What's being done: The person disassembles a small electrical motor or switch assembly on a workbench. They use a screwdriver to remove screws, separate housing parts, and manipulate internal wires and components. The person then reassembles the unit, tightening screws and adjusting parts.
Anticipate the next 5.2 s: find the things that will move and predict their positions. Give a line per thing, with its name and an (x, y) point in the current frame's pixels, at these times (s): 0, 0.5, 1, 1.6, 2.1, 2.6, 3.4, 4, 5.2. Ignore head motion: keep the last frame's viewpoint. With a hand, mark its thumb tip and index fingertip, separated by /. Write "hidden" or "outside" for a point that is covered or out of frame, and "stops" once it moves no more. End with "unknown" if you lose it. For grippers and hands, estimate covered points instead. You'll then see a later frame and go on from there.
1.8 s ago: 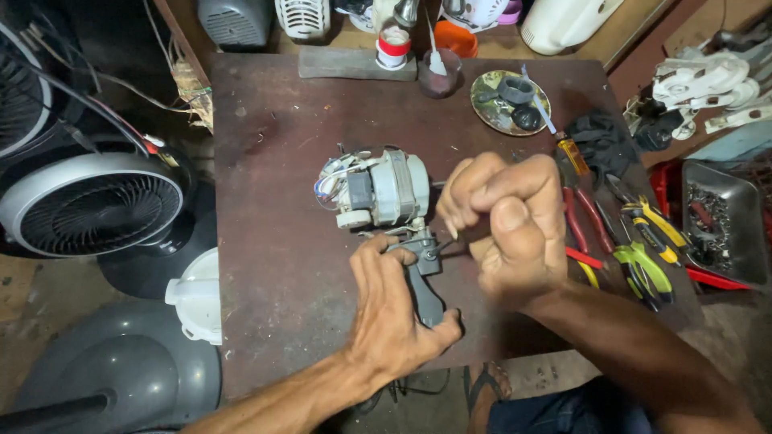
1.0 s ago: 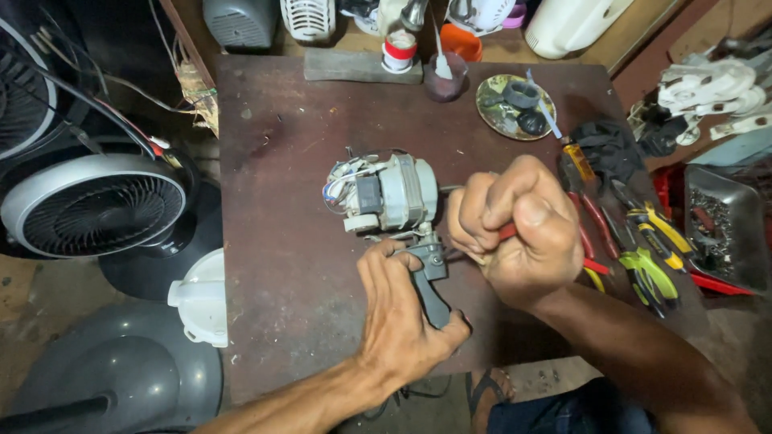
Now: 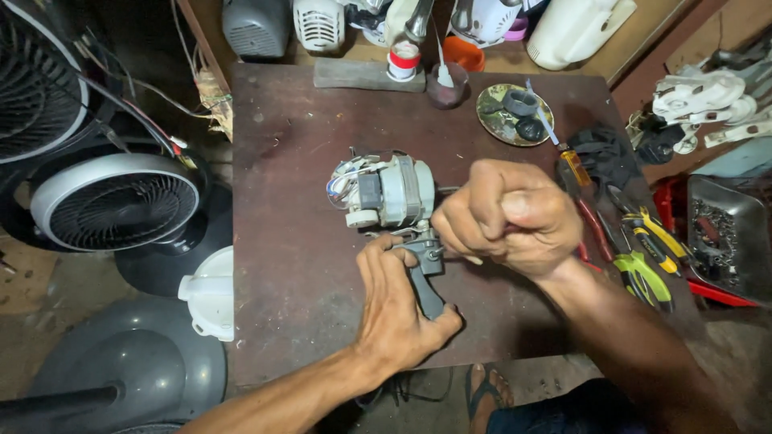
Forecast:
long red-handled screwdriver: (493, 218) (501, 218) (463, 236) (474, 241) (470, 236) (466, 231) (461, 232) (461, 225) (460, 217)
right hand: (502, 211)/(499, 232) (508, 191)/(496, 205) (489, 245)/(465, 214) (489, 290)/(488, 216) (471, 255)/(490, 212) (461, 244)/(481, 209) (456, 260)/(477, 205) (458, 239)/(477, 200) (436, 262)/(459, 170)

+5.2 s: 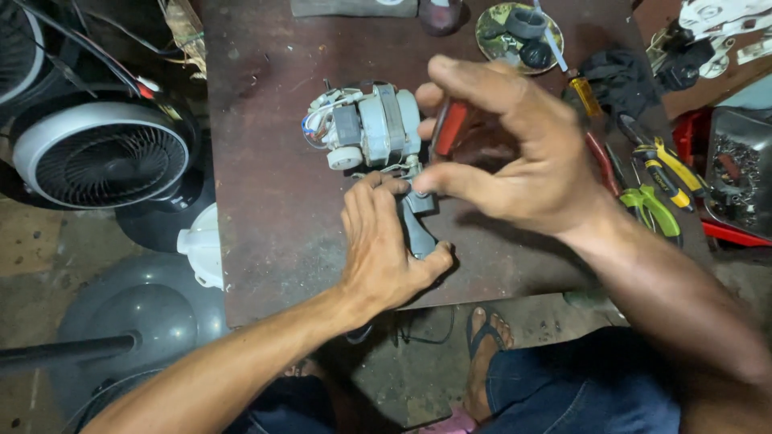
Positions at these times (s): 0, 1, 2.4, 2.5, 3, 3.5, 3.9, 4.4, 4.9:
silver fan motor: (368, 127) (371, 123) (373, 106) (370, 106) (386, 100) stops
gray plastic fan neck bracket: (416, 219) (410, 231) (400, 250) (399, 250) (407, 264) stops
long red-handled screwdriver: (446, 133) (508, 171) stops
left hand: (445, 248)/(403, 193) (430, 283)/(379, 197) (438, 278)/(372, 213) (435, 279)/(370, 216) (403, 280)/(354, 226) (362, 244)/(339, 210) (340, 234)/(330, 213) (344, 219)/(336, 204) (340, 218)/(333, 196)
right hand: (422, 191)/(444, 73) (415, 141)/(392, 113) (380, 163)/(361, 170) (375, 163)/(368, 176) (371, 199)/(381, 196) (361, 200)/(378, 200) (326, 214)/(341, 207) (532, 20)/(530, 25) (541, 28)/(541, 22)

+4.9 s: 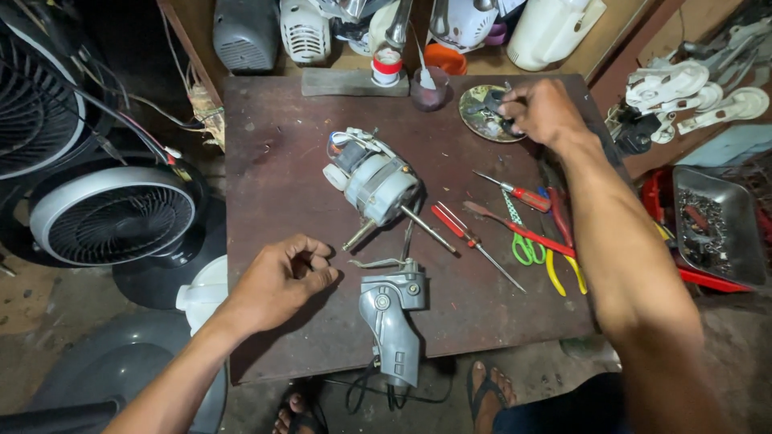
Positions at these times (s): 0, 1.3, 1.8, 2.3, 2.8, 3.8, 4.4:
silver fan motor: (373, 177) (377, 173) (309, 222) (322, 257) (312, 250) (355, 244) (352, 247)
gray plastic fan neck bracket: (391, 318) (430, 276) (484, 192) (383, 162) (392, 169) (392, 169) (354, 175)
black power cord: (384, 389) (384, 389) (384, 389) (384, 389) (384, 389) (310, 275) (167, 225)
left hand: (331, 276)/(326, 257) (379, 213)/(384, 145) (320, 237)/(304, 195) (311, 249)/(338, 245) (311, 285)/(320, 216) (369, 265)/(349, 206) (159, 175)/(192, 182)
right hand: (500, 115)/(499, 110) (414, 330)/(436, 234) (480, 227)/(498, 157) (400, 182)/(402, 138) (438, 222)/(465, 179) (265, 159)/(298, 127) (245, 222)/(258, 214)

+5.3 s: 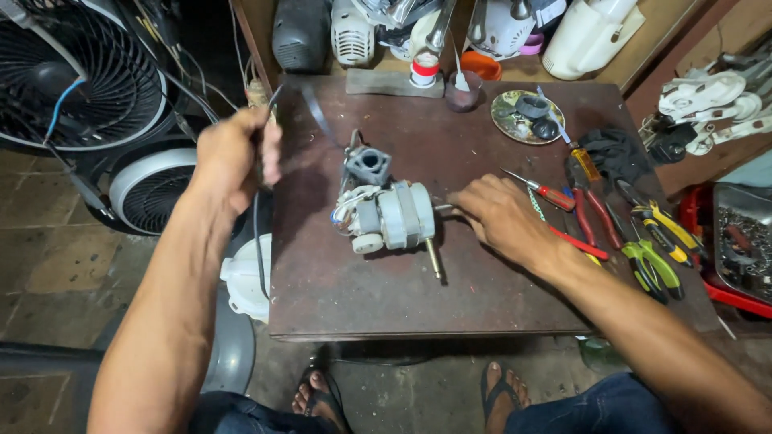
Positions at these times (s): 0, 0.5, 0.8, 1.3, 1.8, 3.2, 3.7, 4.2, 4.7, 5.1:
silver fan motor: (390, 217) (399, 215) (399, 215) (407, 216) (421, 220) (414, 226) stops
gray plastic fan neck bracket: (367, 163) (320, 98) (306, 100) (298, 115) (317, 125) (337, 176) (334, 183) (332, 178) (338, 191) (336, 187)
red toothbrush: (577, 244) (577, 244) (577, 244) (577, 244) (577, 244) (483, 176) (415, 178) (412, 176) (422, 167) (421, 140)
black power cord: (257, 181) (300, 166) (306, 185) (328, 203) hidden (342, 370) stops
left hand: (267, 110)/(280, 132) (255, 28)/(256, 28) (255, 103)/(257, 86) (293, 188)/(271, 198) (308, 167)/(299, 93) (334, 203)/(331, 160) (332, 213)/(330, 167) (329, 210)/(323, 168) (338, 222)/(333, 169) (333, 227)/(328, 159)
right hand: (451, 212)/(455, 208) (461, 226)/(457, 214) (462, 227)/(459, 219) (492, 228)/(489, 217) (516, 225)/(522, 223) (499, 196)/(489, 182) (427, 186)/(422, 185) (431, 184)/(425, 184) (444, 179)/(440, 175) (443, 155)/(435, 154)

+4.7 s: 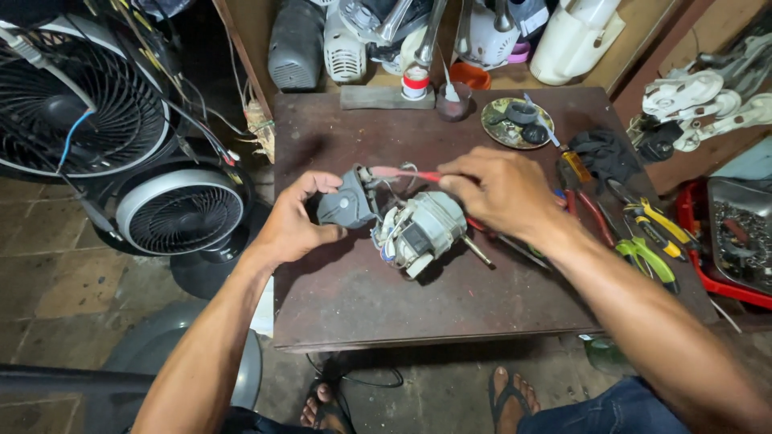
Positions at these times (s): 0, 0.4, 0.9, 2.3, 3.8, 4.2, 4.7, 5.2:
gray plastic fan neck bracket: (345, 203) (343, 199) (352, 193) (347, 200) (357, 205) (352, 197) (332, 182) (331, 180)
red toothbrush: (426, 176) (424, 151) (391, 169) (415, 161) (414, 153) (427, 137) (414, 150) (439, 153)
left hand: (346, 232)/(340, 182) (342, 237)/(334, 173) (357, 234)/(333, 170) (348, 232)/(344, 174) (345, 234)/(352, 173) (344, 228)/(346, 171) (332, 215)/(320, 155) (338, 218)/(316, 155)
right hand: (446, 187)/(442, 183) (444, 164)/(436, 163) (403, 188)/(401, 187) (428, 168)/(426, 163) (425, 158)/(418, 148) (437, 142)/(435, 138) (428, 158)/(421, 155) (445, 163)/(443, 161)

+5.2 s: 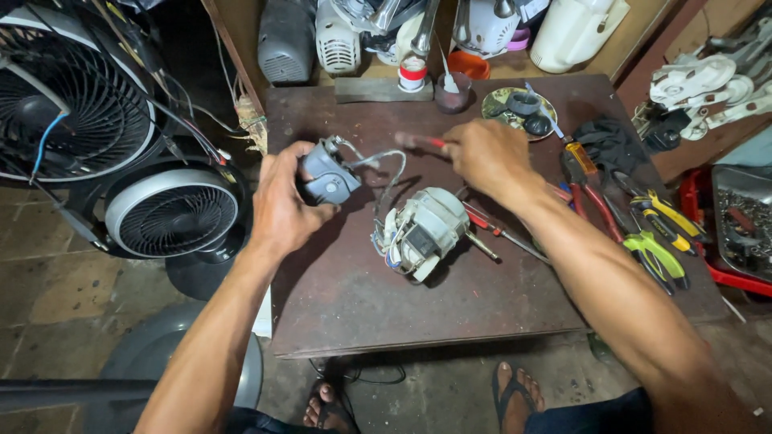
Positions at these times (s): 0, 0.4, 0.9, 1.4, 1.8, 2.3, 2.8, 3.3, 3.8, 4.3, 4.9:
gray plastic fan neck bracket: (327, 175) (345, 187) (308, 195) (306, 195) (323, 191) (319, 185) (333, 190) (314, 175) (331, 181) (294, 169) (243, 144)
red toothbrush: (439, 145) (444, 147) (401, 178) (388, 164) (393, 125) (405, 141) (409, 151) (378, 161) (382, 144) (439, 129) (394, 148)
left hand: (335, 214)/(310, 150) (329, 202)/(335, 188) (355, 226)/(360, 218) (357, 224)/(358, 216) (309, 218)/(316, 186) (325, 200)/(307, 163) (334, 204)/(325, 165) (320, 177)/(296, 151) (334, 190)/(316, 158) (293, 168)/(279, 133) (235, 137)/(214, 109)
right hand: (445, 154)/(443, 152) (458, 153)/(450, 147) (407, 177)/(408, 179) (396, 166)/(397, 162) (409, 127)/(409, 130) (416, 147)/(415, 141) (425, 159)/(423, 154) (396, 175)/(387, 167) (402, 157)/(395, 152) (454, 144)/(445, 127) (415, 162)/(405, 149)

